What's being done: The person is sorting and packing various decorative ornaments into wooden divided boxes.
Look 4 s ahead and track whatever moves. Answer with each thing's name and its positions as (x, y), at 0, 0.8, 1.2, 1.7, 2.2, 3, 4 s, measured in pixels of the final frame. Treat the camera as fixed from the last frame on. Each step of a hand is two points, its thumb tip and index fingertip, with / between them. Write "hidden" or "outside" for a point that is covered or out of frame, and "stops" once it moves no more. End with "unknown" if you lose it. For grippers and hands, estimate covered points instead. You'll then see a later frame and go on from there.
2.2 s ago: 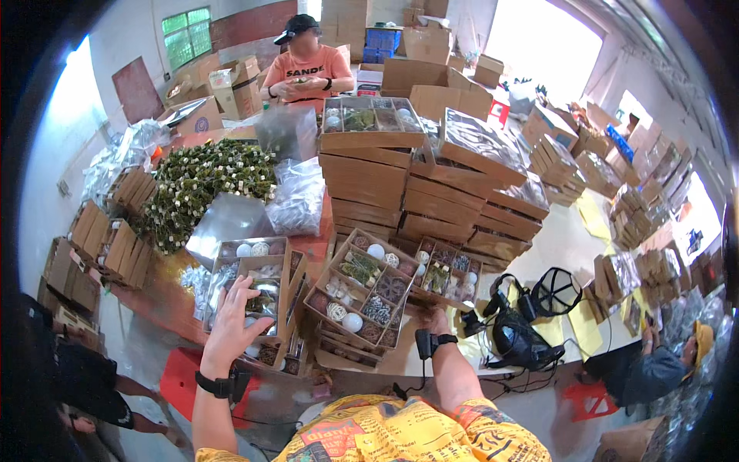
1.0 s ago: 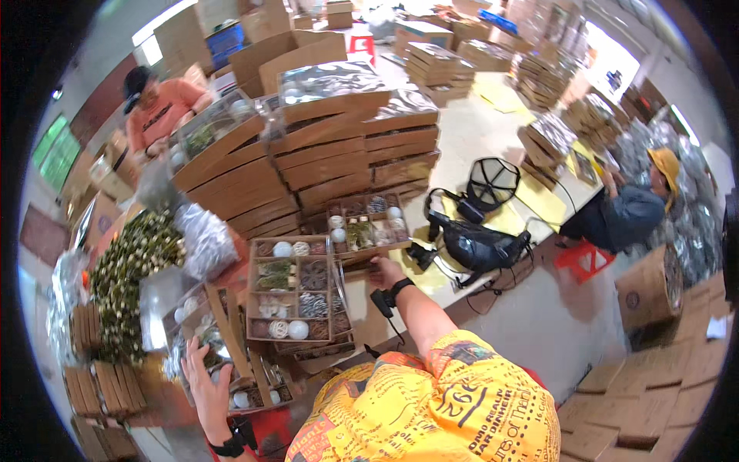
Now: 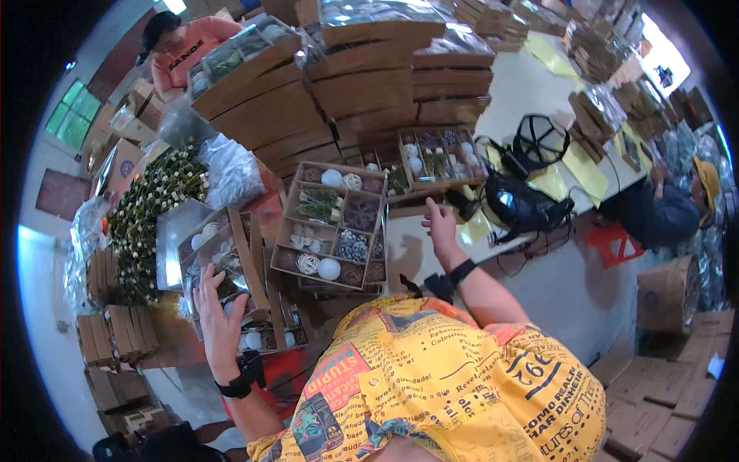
stack of open divided ornament boxes: (330, 226) (328, 243) (336, 240) (337, 239) (322, 227) (321, 231) (343, 178)
left hand: (243, 295)/(221, 274) (247, 310)/(226, 278) (245, 304)/(225, 271) (251, 305)/(227, 272) (250, 307)/(226, 274) (248, 307)/(226, 274) (256, 304)/(232, 272)
right hand: (429, 201)/(431, 206) (346, 197)/(349, 181) (374, 187)/(368, 184) (384, 280)/(367, 270) (375, 251)/(360, 256) (376, 234)/(367, 233) (352, 235)/(341, 249)

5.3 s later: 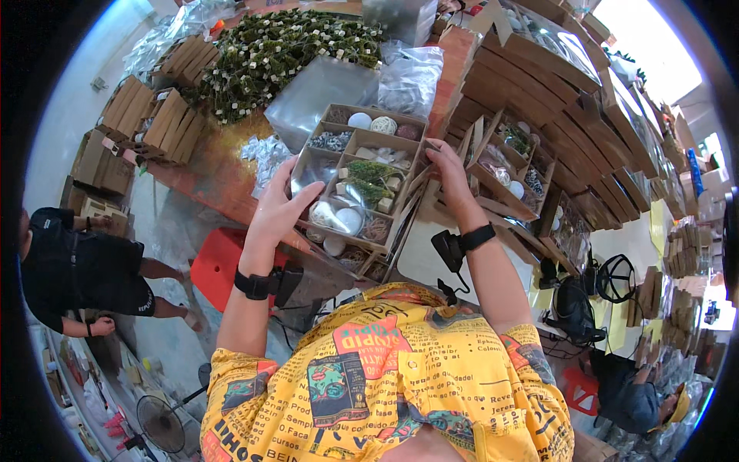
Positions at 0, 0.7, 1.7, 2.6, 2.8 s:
stack of divided ornament boxes with clear lid: (356, 182) (353, 195) (374, 192) (376, 213) (385, 228)
left hand: (316, 180)/(300, 153) (308, 199)/(298, 173) (296, 220)/(326, 214) (302, 239)/(323, 238) (305, 248)/(325, 248)
right hand: (430, 150)/(424, 144) (432, 150)/(416, 152) (445, 168)/(435, 162) (451, 168)/(435, 163) (456, 170)/(444, 170)

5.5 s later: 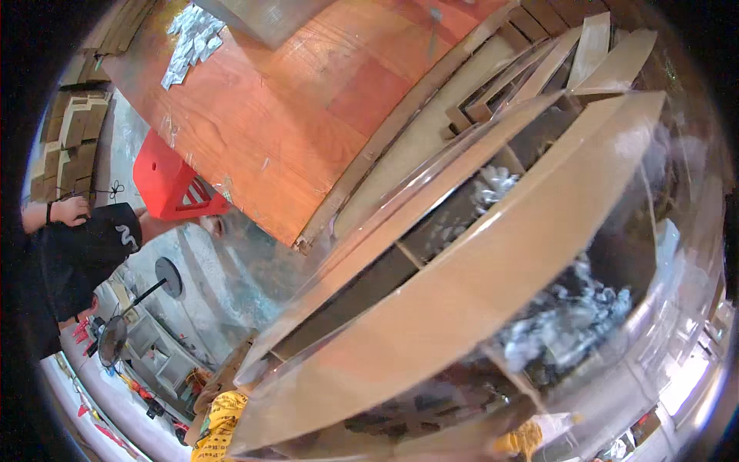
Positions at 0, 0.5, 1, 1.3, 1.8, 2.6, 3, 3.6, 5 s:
stack of divided ornament boxes with clear lid: (497, 300) (507, 290) (468, 272) (496, 247) (506, 244) (502, 212) (495, 205) (476, 202) (474, 204)
single divided ornament box: hidden hidden hidden hidden hidden (641, 323) (641, 323) (621, 280) (691, 160)
right hand: (566, 386)/(584, 335) (595, 417)/(627, 363) (551, 390)/(598, 443) (557, 454)/(613, 349) (544, 439)/(607, 360) (567, 408)/(627, 348) (666, 172)/(649, 141) (607, 304)/(594, 297) (679, 223)/(680, 196)

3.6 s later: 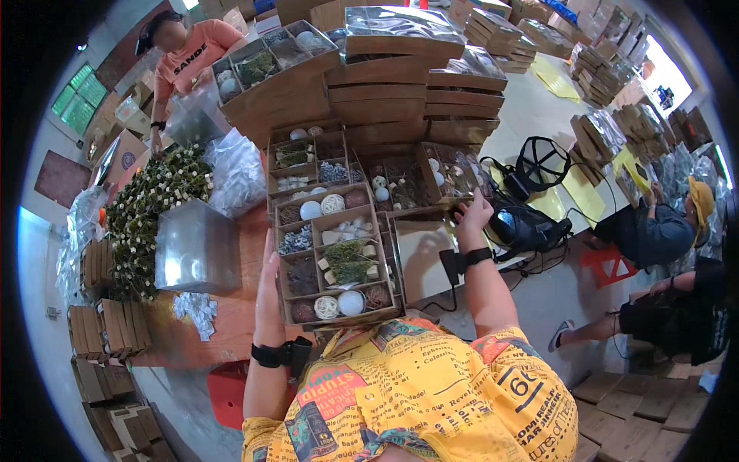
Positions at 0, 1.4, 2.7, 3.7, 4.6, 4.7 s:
single divided ornament box: (455, 173) (332, 155) (315, 150) stops
left hand: (277, 255)/(279, 230) (269, 163)/(267, 163) (307, 273)/(319, 272) unknown
right hand: (476, 186)/(474, 194) (385, 146)/(383, 131) (388, 239)/(367, 250) (385, 249)/(371, 250) (414, 283)/(409, 293) (411, 295)/(411, 305)

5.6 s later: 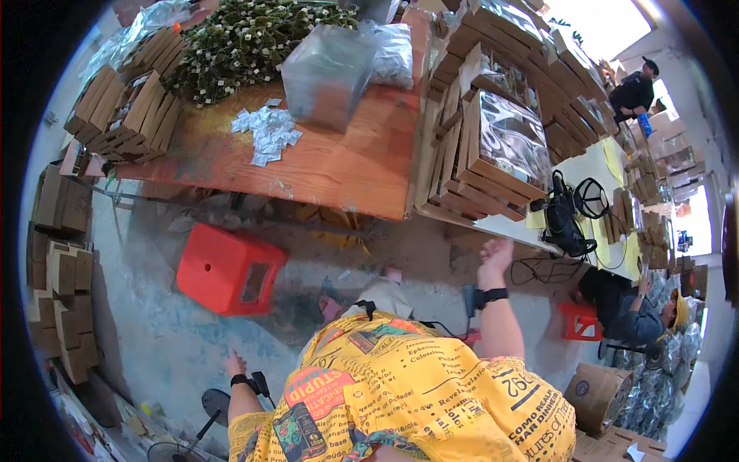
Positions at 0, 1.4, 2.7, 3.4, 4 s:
stack of divided ornament boxes with clear lid: (497, 156) (486, 160) (509, 167) stops
left hand: (232, 346)/(238, 353) (460, 122)/(478, 146) (235, 208)/(248, 208) (198, 327)/(203, 333) (211, 283)/(212, 290)

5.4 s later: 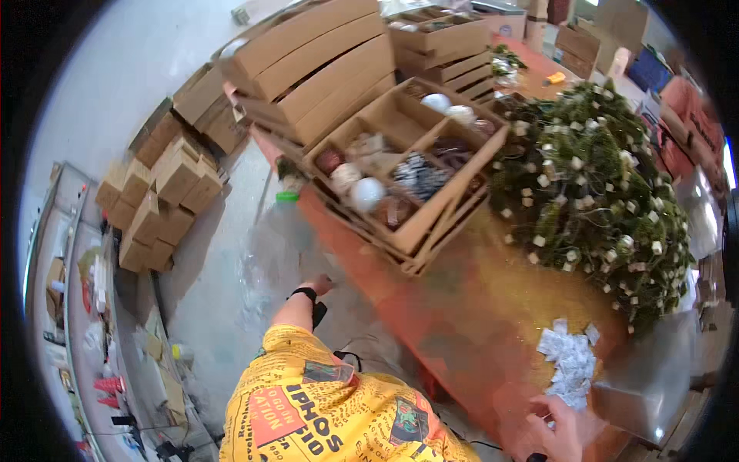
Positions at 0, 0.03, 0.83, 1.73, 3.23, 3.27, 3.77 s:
left hand: (335, 285)/(328, 285) (336, 287)/(329, 286) (332, 311)/(331, 315) (339, 310)/(337, 314) (343, 268)/(339, 265) (351, 274)/(348, 271) (360, 349)/(361, 353)
right hand: (529, 418)/(533, 401) (525, 418)/(529, 399) (415, 370)/(419, 345) (426, 368)/(430, 345) (404, 321)/(410, 304) (401, 315)/(407, 298) (442, 317)/(436, 303)

